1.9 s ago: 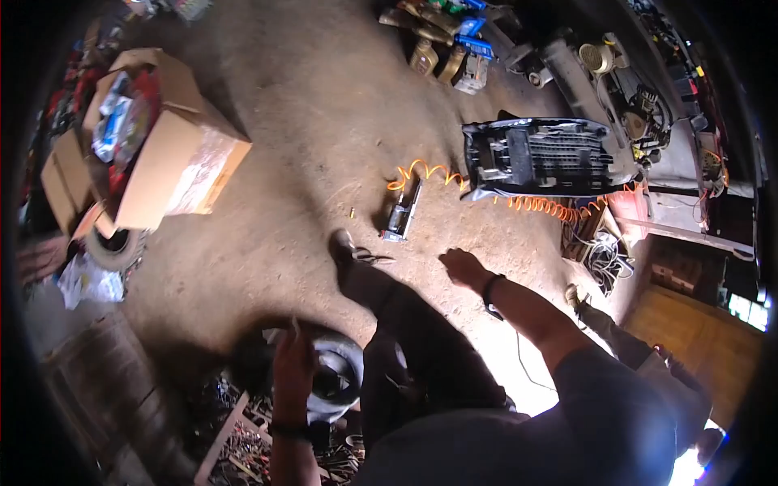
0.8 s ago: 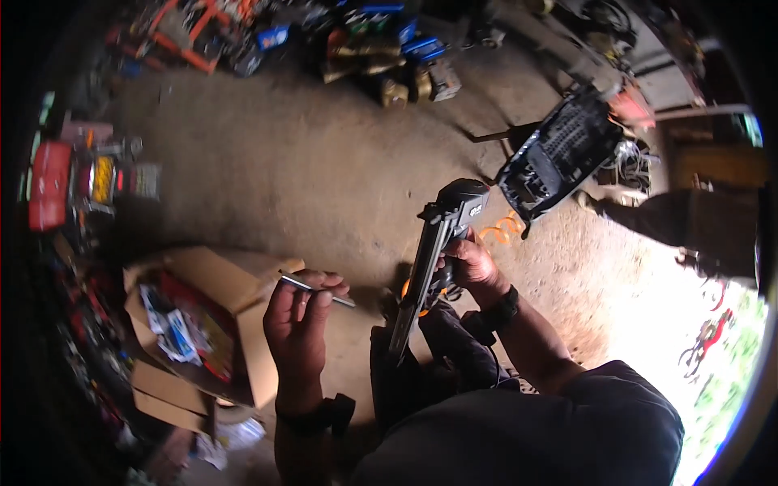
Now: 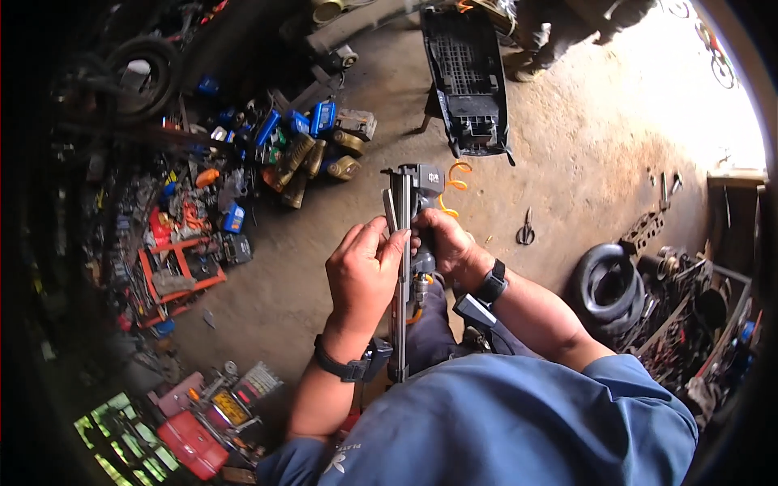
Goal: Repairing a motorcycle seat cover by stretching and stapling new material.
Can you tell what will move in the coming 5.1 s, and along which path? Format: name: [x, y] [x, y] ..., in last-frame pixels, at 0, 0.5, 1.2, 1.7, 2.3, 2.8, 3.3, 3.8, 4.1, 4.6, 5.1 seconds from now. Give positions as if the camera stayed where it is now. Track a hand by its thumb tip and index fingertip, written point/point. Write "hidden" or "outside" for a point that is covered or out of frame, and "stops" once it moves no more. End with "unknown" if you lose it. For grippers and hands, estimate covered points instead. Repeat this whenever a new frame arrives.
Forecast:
black pneumatic staple gun: [412, 237] [429, 239] [465, 242] [511, 231] [490, 213] hidden hidden hidden hidden hidden hidden
black motorcycle seat with vinyl cover: [467, 79] [467, 79] [467, 79] [467, 79] [467, 79] [470, 99] stops
left hand: [403, 236]/[390, 222] [423, 270]/[390, 180] [427, 221]/[428, 201] [326, 132]/[325, 132] [436, 154]/[449, 141] [447, 146]/[456, 140] [449, 152]/[459, 145] [457, 152]/[460, 145] [460, 147]/[461, 144] stops
right hand: [416, 217]/[414, 227] [427, 222]/[423, 229] [469, 242]/[466, 242] [509, 238]/[511, 234] [489, 225]/[496, 219] [459, 163]/[458, 144] [465, 147]/[464, 144] [462, 146]/[462, 142] [469, 147]/[466, 139] [466, 158]/[473, 154] [465, 153]/[468, 152]

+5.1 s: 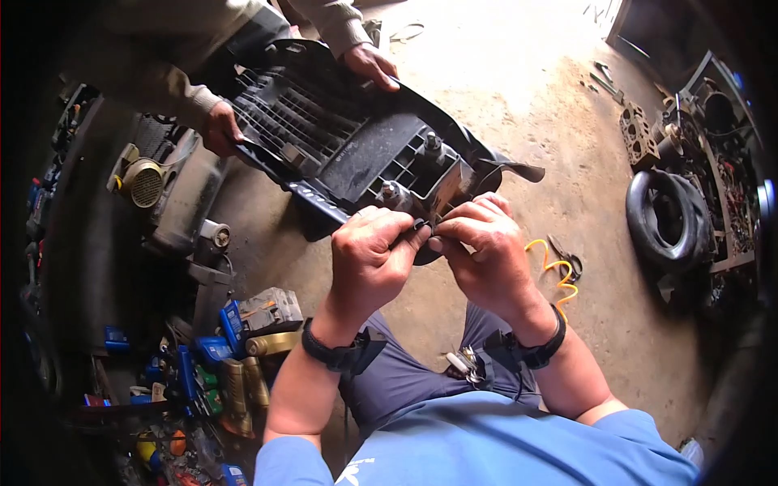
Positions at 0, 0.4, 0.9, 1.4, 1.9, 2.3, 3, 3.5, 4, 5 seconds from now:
black motorcycle seat with vinyl cover: [362, 143] [361, 149] [354, 148] [361, 139] [370, 135] [373, 132] [342, 150] [341, 152] [360, 149] [382, 140]
left hand: [421, 230]/[412, 229] [421, 232]/[421, 225] [419, 226]/[416, 221] [425, 219]/[421, 209] [401, 248]/[399, 233] [408, 241]/[408, 228] [385, 257]/[394, 228] [398, 240]/[400, 236] [414, 232]/[416, 224] [421, 224]/[393, 220]
right hand: [434, 247]/[438, 241] [437, 244]/[445, 231] [451, 261]/[450, 251] [448, 262]/[428, 249] [453, 259]/[427, 245] [452, 258]/[427, 245] [438, 260]/[434, 252] [436, 262]/[430, 252] [450, 261]/[426, 243] [455, 260]/[429, 242]

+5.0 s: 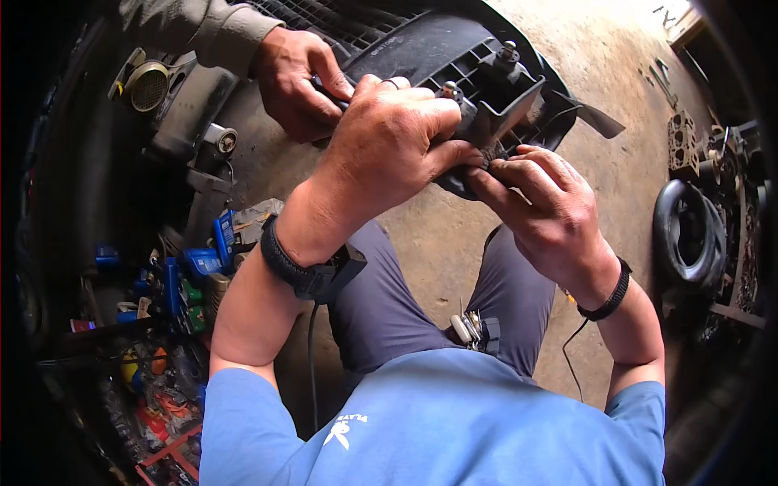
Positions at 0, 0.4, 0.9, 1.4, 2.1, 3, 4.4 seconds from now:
black motorcycle seat with vinyl cover: [425, 55] [410, 66] [407, 59] [409, 55] [417, 51] [431, 54] [415, 53]
left hand: [470, 150]/[437, 137] [430, 196]/[440, 172] [436, 178]/[454, 163] [448, 201]/[474, 186] [462, 200]/[485, 178] [455, 201]/[483, 177] [468, 208]/[482, 174]
right hand: [502, 205]/[478, 175] [512, 204]/[483, 174] [511, 203]/[480, 172] [506, 200]/[489, 178] [505, 198]/[495, 162] [495, 199]/[501, 181] [491, 204]/[496, 193]

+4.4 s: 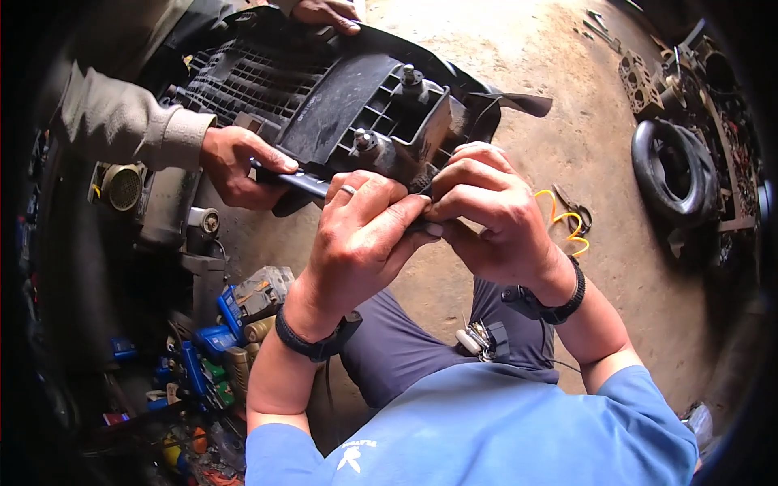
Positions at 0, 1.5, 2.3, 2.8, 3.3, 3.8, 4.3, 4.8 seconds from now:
black pneumatic staple gun: hidden hidden [523, 251] [524, 258] [552, 275] [594, 216] [546, 161] [500, 144]
black motorcycle seat with vinyl cover: [331, 112] [344, 105] [377, 102] [385, 103] [364, 103] [335, 106] [326, 105] [316, 109]
left hand: [425, 235]/[424, 201] [424, 227]/[425, 208] [393, 236]/[389, 208] [410, 233]/[403, 201] [438, 240]/[437, 208] [441, 232]/[434, 208] [447, 227]/[437, 206] [446, 226]/[436, 205]
right hand: [442, 225]/[441, 215] [467, 206]/[437, 194] [531, 274]/[533, 250] [533, 257]/[533, 242] [552, 284]/[545, 275] [611, 265]/[577, 204] [564, 211]/[538, 188] [520, 184]/[531, 166]

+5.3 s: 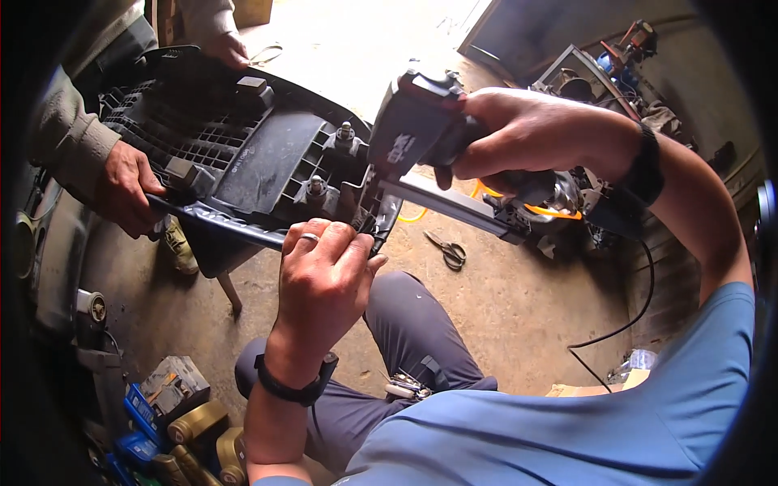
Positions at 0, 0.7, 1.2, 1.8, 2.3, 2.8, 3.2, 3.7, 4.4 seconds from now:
black pneumatic staple gun: [440, 152] [415, 186] [410, 173] [424, 200] [420, 200] [434, 181] [429, 207] [427, 219] [422, 211]
left hand: [377, 259]/[368, 240] [381, 261]/[369, 246] [379, 262]/[367, 245] [364, 268]/[361, 245] [367, 265]/[353, 244] [353, 275]/[345, 246] [349, 273]/[345, 244] [352, 273]/[349, 243] [344, 274]/[340, 244]
right hand: [458, 185]/[445, 175] [438, 210]/[448, 201] [443, 203]/[451, 188] [432, 227]/[444, 218] [432, 230]/[439, 225] [437, 211]/[433, 200] [432, 229]/[431, 225] [423, 232]/[430, 238] [418, 241]/[426, 238]

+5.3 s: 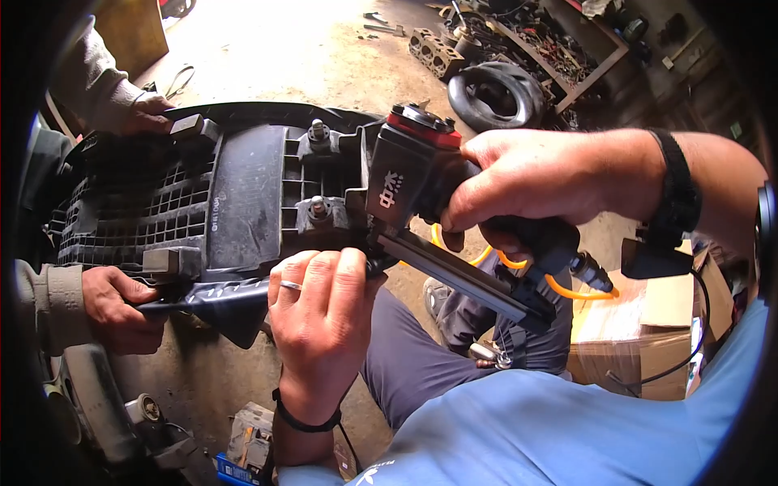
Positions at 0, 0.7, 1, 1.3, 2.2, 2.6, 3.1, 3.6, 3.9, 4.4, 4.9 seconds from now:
black pneumatic staple gun: [444, 204] [463, 207] [442, 203] [497, 179] [471, 204] [453, 200] [450, 200] [433, 200] [445, 200] [414, 213] [461, 196]
left hand: [373, 280]/[360, 256] [370, 277]/[362, 260] [368, 277]/[362, 260] [373, 278]/[362, 261] [365, 280]/[350, 260] [362, 277]/[340, 253] [366, 284]/[325, 265] [358, 282]/[322, 268] [348, 287]/[326, 281] [348, 283]/[322, 289] [344, 286]/[326, 274]
right hand: [445, 227]/[449, 236] [477, 247]/[432, 222] [473, 255]/[434, 238] [516, 239]/[484, 220] [490, 227]/[465, 227] [465, 216]/[459, 238] [470, 221]/[461, 235] [449, 225]/[446, 229] [464, 225]/[450, 223] [422, 245]/[426, 251] [490, 224]/[463, 222]

